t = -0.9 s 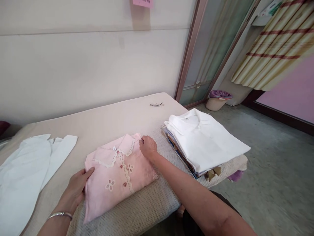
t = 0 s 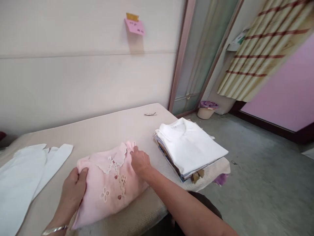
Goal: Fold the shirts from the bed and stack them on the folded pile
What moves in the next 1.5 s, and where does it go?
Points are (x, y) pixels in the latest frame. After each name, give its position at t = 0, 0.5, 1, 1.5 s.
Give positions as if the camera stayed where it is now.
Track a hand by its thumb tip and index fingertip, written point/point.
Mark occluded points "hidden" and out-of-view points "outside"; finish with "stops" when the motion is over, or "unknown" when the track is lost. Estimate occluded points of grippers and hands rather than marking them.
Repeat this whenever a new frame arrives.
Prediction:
pink folded shirt with lace collar: (111, 184) (190, 138) (190, 142) (188, 146)
left hand: (88, 167)/(84, 176) (165, 130)/(162, 133) (167, 136)/(166, 139) (186, 137)/(171, 129)
right hand: (135, 150)/(136, 149) (206, 114)/(206, 116) (202, 123)/(202, 124) (181, 126)/(184, 121)

